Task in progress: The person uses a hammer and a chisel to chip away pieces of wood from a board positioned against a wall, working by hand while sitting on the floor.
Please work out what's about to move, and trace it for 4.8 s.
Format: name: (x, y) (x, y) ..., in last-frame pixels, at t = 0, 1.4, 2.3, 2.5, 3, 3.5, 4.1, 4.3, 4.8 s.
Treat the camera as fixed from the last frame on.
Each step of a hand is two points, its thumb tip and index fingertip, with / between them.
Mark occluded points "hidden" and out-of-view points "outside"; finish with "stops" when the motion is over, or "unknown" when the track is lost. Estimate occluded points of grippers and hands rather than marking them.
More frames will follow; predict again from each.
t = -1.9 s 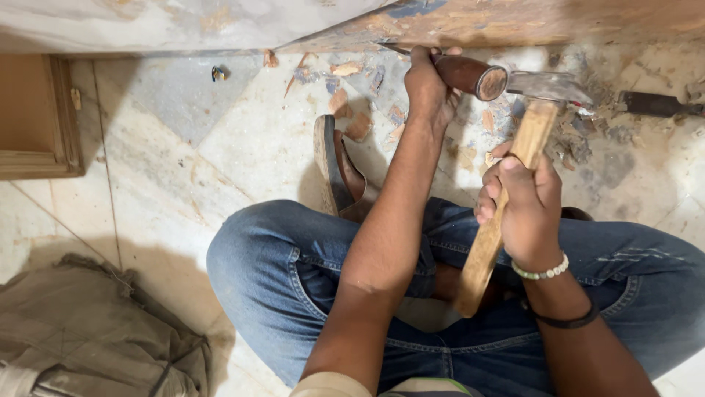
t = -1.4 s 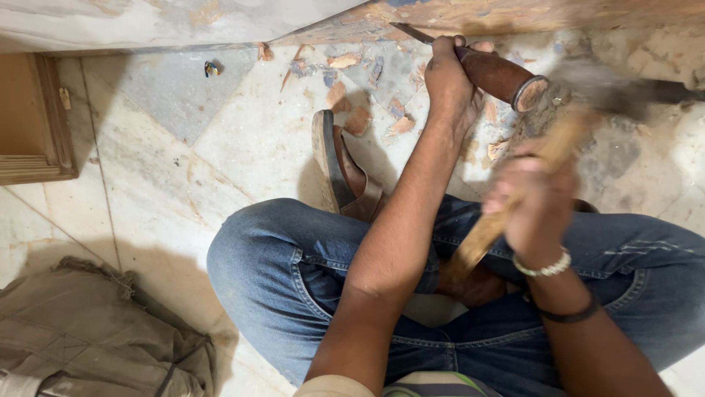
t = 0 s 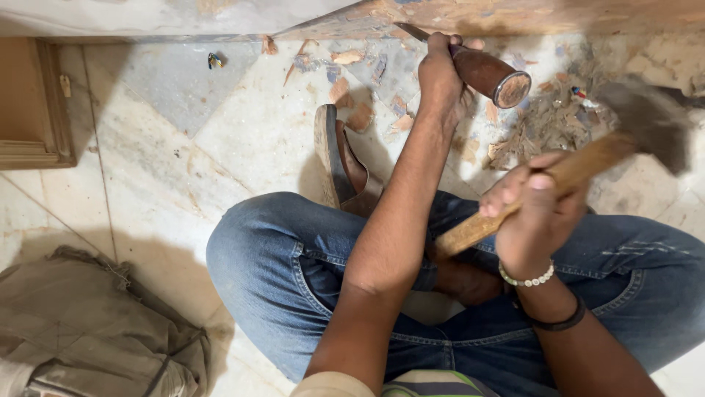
chisel with brown wooden handle and purple collar: (463, 61) (442, 66) (436, 62) (436, 64) (431, 65) (429, 67) (423, 64) (423, 64) (434, 53)
hammer with wooden handle: (556, 182) (533, 175) (504, 175) (499, 178) (493, 180) (497, 188) (495, 191) (485, 198) (546, 158)
left hand: (444, 36)/(458, 40) (424, 43)/(438, 49) (418, 39)/(433, 44) (417, 40)/(432, 47) (417, 43)/(430, 49) (413, 41)/(427, 48) (410, 41)/(422, 47) (409, 41)/(422, 47) (413, 34)/(432, 37)
right hand: (535, 169)/(517, 160) (516, 158)/(507, 152) (492, 153)/(486, 151) (488, 154)/(482, 152) (481, 153)/(479, 149) (482, 159)/(479, 152) (476, 167)/(473, 154) (468, 163)/(464, 154) (502, 132)/(519, 119)

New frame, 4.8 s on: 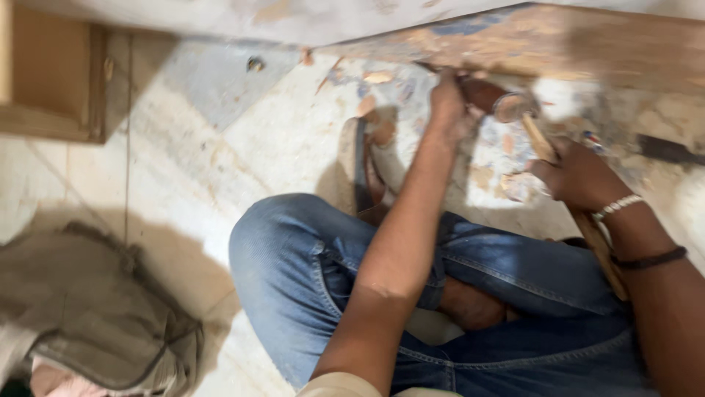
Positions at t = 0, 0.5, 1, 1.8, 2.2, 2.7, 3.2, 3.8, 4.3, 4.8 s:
chisel with brown wooden handle and purple collar: (467, 86) (465, 86) (511, 111) (495, 93) (489, 90) (508, 106) (487, 100) (487, 96) (568, 147) (585, 125)
hammer with wooden handle: (569, 193) (554, 209) (559, 218) stops
left hand: (450, 66)/(467, 71) (454, 72)/(468, 69) (495, 89)/(509, 92) (483, 77)/(500, 82) (474, 73)/(496, 73) (499, 85)/(515, 89) (479, 81)/(491, 88) (471, 80)/(490, 86) (488, 117)/(500, 133) (391, 93)/(376, 98)
right hand: (528, 164)/(544, 155) (519, 191)/(534, 174) (580, 139)/(555, 133) (526, 106)/(509, 92) (481, 110)/(476, 96) (539, 133)/(521, 110) (508, 118)/(494, 99) (514, 122)/(503, 95) (588, 174)/(578, 157) (600, 150)/(595, 130)

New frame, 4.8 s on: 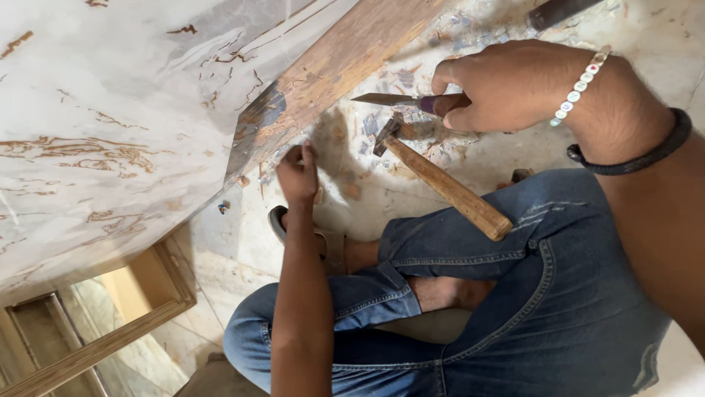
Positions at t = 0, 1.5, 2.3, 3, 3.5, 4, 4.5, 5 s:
chisel with brown wooden handle and purple collar: (427, 105) (390, 115) (345, 154) (347, 139) (360, 105) (372, 82) (391, 85) (332, 81)
hammer with wooden handle: (441, 182) (441, 182) (506, 189) (451, 203) (501, 169) (534, 151) (564, 207) (516, 184)
left hand: (309, 146)/(307, 153) (371, 103)/(400, 102) (331, 133)/(354, 142) (342, 121)/(363, 129) (371, 96)/(387, 93) (395, 70)/(398, 73) (418, 78)/(419, 95) (351, 65)/(357, 72)
right hand: (452, 122)/(448, 98) (438, 86)/(429, 89) (454, 143)/(455, 142) (475, 128)/(456, 119) (505, 91)/(482, 89) (566, 87)/(548, 79) (587, 131)/(593, 140) (550, 114)/(533, 112)

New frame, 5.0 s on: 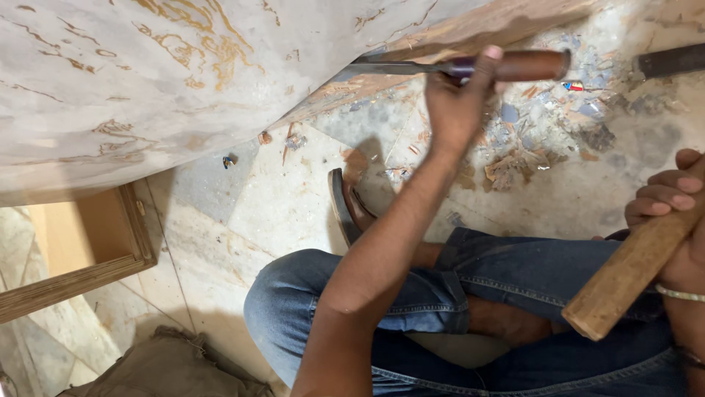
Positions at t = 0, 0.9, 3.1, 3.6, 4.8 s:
chisel with brown wooden handle and purple collar: (457, 67) (509, 72) (466, 136) (547, 78) (530, 85)
hammer with wooden handle: (661, 237) (634, 228) hidden (685, 238) (683, 266)
left hand: (498, 56)/(486, 66) (553, 69)/(536, 73) (499, 103)/(502, 107) (591, 71)/(565, 68) (573, 79)/(549, 73)
right hand: (700, 170)/(684, 163) (668, 170)/(637, 169) unknown

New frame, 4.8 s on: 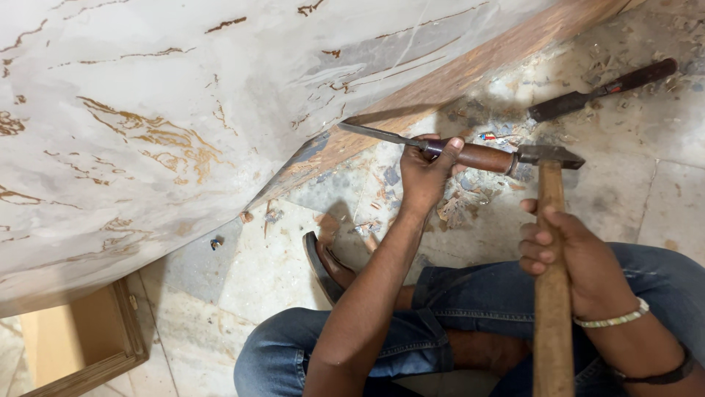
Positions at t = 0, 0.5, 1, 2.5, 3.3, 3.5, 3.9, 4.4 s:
chisel with brown wooden handle and purple collar: (430, 147) (436, 133) (424, 136) (420, 141) (427, 141) (423, 140) (415, 139) (417, 134)
hammer with wooden handle: (552, 270) (564, 243) (578, 235) (530, 257) (582, 234) (544, 253) (521, 265) (562, 228)
left hand: (455, 141)/(442, 136) (460, 123)/(447, 125) (447, 124)/(440, 131) (444, 132)/(434, 133) (450, 134)/(440, 137) (447, 131)/(438, 132) (441, 128)/(437, 130) (446, 126)/(440, 133)
right hand: (561, 207)/(542, 205) (568, 199)/(550, 194) (593, 196)/(574, 190) (529, 210)/(519, 205) (600, 193)/(585, 193) (556, 207)/(541, 208) (533, 215)/(519, 211) (575, 195)/(557, 190)

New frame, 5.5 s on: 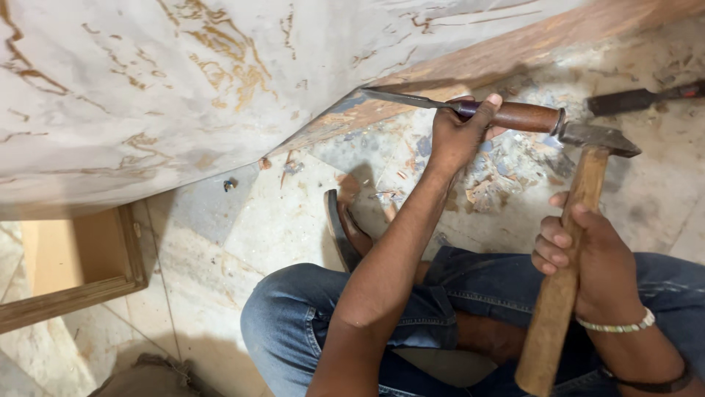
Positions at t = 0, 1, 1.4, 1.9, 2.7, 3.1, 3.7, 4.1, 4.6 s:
chisel with brown wooden handle and purple collar: (463, 108) (475, 110) (460, 106) (479, 108) (475, 111) (466, 114) (466, 103) (445, 119) (450, 123)
hammer with wooden handle: (567, 254) (580, 236) (571, 244) (610, 237) (570, 240) (571, 243) (561, 238) (558, 246) (560, 259)
left hand: (498, 98)/(491, 107) (507, 104)/(495, 107) (497, 99)/(491, 109) (512, 98)/(506, 107) (506, 102)/(499, 112) (498, 103)/(492, 111) (497, 96)/(490, 100) (479, 107)/(474, 111) (483, 111)/(479, 118)
right hand: (593, 204)/(575, 201) (592, 205)/(579, 197) (583, 193)/(567, 189) (630, 205)/(614, 200) (583, 204)/(567, 197) (583, 205)/(566, 199) (573, 203)/(562, 194) (567, 201)/(553, 195) (566, 205)/(549, 204)

